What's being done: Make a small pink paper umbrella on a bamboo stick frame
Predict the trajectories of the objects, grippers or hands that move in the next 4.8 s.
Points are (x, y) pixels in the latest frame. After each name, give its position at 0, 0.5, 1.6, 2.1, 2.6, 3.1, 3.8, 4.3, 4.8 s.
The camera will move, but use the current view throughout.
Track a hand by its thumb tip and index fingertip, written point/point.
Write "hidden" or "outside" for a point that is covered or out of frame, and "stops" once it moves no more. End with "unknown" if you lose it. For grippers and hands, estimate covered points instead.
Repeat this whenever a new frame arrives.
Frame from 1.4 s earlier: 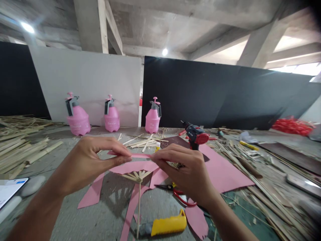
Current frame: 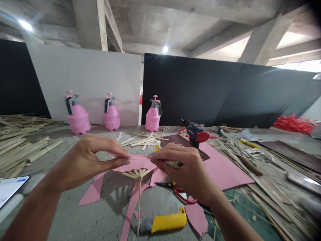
narrow pink paper strip: (139, 157) (138, 161) (141, 160) (142, 159) (140, 154) (139, 153) (143, 157) (145, 154) (146, 158)
left hand: (126, 161)/(131, 159) (131, 167)/(136, 162) (137, 163)/(140, 164) (140, 161)/(144, 162) (132, 156)/(137, 156) (132, 156)/(135, 154) (139, 160)/(145, 159) (130, 156)/(131, 153) (140, 160)/(146, 156)
right hand: (154, 159)/(149, 161) (150, 163)/(146, 165) (148, 160)/(144, 162) (149, 160)/(144, 163) (154, 154)/(154, 155) (155, 154)/(152, 152) (151, 159)/(147, 160) (158, 155)/(156, 156) (149, 161)/(147, 161)

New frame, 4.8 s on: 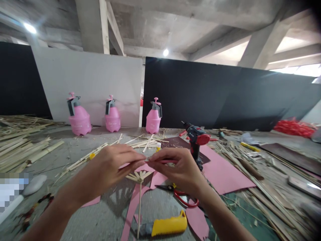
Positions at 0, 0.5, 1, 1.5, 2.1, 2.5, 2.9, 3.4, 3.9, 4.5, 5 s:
left hand: (142, 162)/(147, 158) (141, 164)/(144, 159) (144, 168)/(145, 169) (142, 169)/(142, 169) (142, 167)/(143, 167) (142, 168)/(144, 169) (140, 166)/(144, 168) (140, 164)/(141, 165) (144, 171)/(146, 170) (143, 166)/(146, 167) (142, 167)/(146, 168)
right hand: (150, 164)/(148, 163) (150, 159)/(148, 156) (148, 163)/(147, 162) (149, 164)/(145, 160) (147, 164)/(143, 162) (147, 165)/(144, 168) (148, 165)/(145, 168) (151, 164)/(147, 165) (149, 169)/(145, 170) (149, 163)/(147, 166) (150, 165)/(148, 167)

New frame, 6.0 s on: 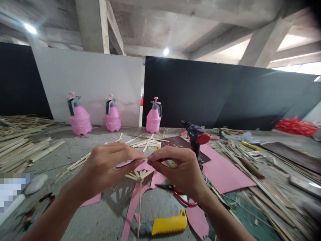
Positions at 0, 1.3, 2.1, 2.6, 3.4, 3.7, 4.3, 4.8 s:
left hand: (139, 162)/(146, 161) (142, 167)/(145, 169) (142, 163)/(146, 166) (142, 164)/(145, 168) (144, 164)/(147, 165) (143, 165)/(147, 166) (143, 159)/(147, 159) (145, 160)/(145, 160)
right hand: (151, 161)/(148, 162) (150, 166)/(147, 169) (151, 164)/(150, 166) (151, 163)/(151, 166) (150, 167)/(148, 169) (151, 166)/(147, 169) (152, 162)/(149, 159) (148, 157)/(151, 154)

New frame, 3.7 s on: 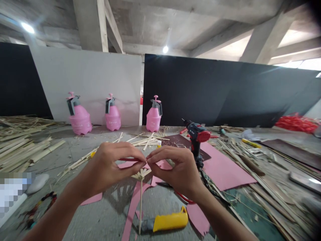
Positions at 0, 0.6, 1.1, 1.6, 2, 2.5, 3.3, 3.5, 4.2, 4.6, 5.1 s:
narrow pink paper strip: (146, 161) (146, 155) (147, 154) (147, 156) (147, 158) (149, 159) (150, 156) (150, 156) (150, 157) (147, 156) (146, 156)
left hand: (144, 164)/(148, 164) (144, 158)/(148, 157) (145, 158)/(146, 159) (144, 159)/(147, 161) (144, 159)/(147, 160) (145, 163)/(149, 162) (145, 159)/(152, 158) (145, 158)/(153, 159) (143, 162)/(152, 159) (145, 163)/(151, 155) (140, 159)/(144, 159)
right hand: (151, 164)/(148, 167) (152, 160)/(149, 157) (148, 156)/(152, 153) (150, 161)/(148, 158) (152, 159)/(148, 160) (154, 164)/(150, 164) (154, 160)/(154, 161) (155, 160)/(153, 161) (154, 160)/(154, 162) (154, 160)/(153, 162) (155, 160)/(152, 158)

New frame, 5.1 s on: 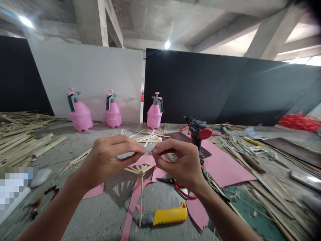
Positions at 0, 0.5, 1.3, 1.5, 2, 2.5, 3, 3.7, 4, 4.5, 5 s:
left hand: (141, 155)/(145, 154) (144, 152)/(147, 152) (145, 160)/(150, 161) (146, 160)/(150, 163) (147, 159)/(149, 163) (144, 156)/(149, 160) (146, 156)/(151, 159) (144, 155)/(145, 154) (143, 155)/(145, 154) (140, 156)/(142, 156) (139, 156)/(140, 159)
right hand: (156, 156)/(153, 155) (152, 151)/(148, 152) (153, 160)/(151, 158) (154, 160)/(151, 162) (156, 159)/(152, 165) (155, 159)/(152, 161) (155, 157)/(152, 160) (154, 156)/(155, 155) (155, 154)/(162, 159) (154, 154)/(151, 154) (155, 154)/(151, 158)

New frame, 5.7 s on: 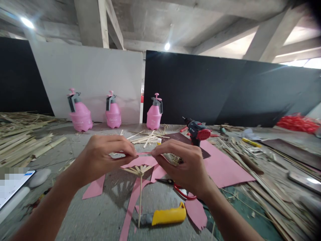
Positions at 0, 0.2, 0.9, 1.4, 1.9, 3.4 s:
narrow pink paper strip: (143, 153) (143, 152) (140, 145) (141, 152) (145, 156) (148, 158)
left hand: (135, 156)/(134, 160) (132, 154)/(132, 157) (114, 145)/(114, 147) (127, 151)/(128, 149) (142, 160)/(144, 162) (146, 160)/(149, 160)
right hand: (158, 154)/(153, 157) (160, 152)/(155, 156) (168, 147)/(165, 149) (161, 153)/(158, 158) (153, 158)/(149, 161) (155, 159)/(163, 164)

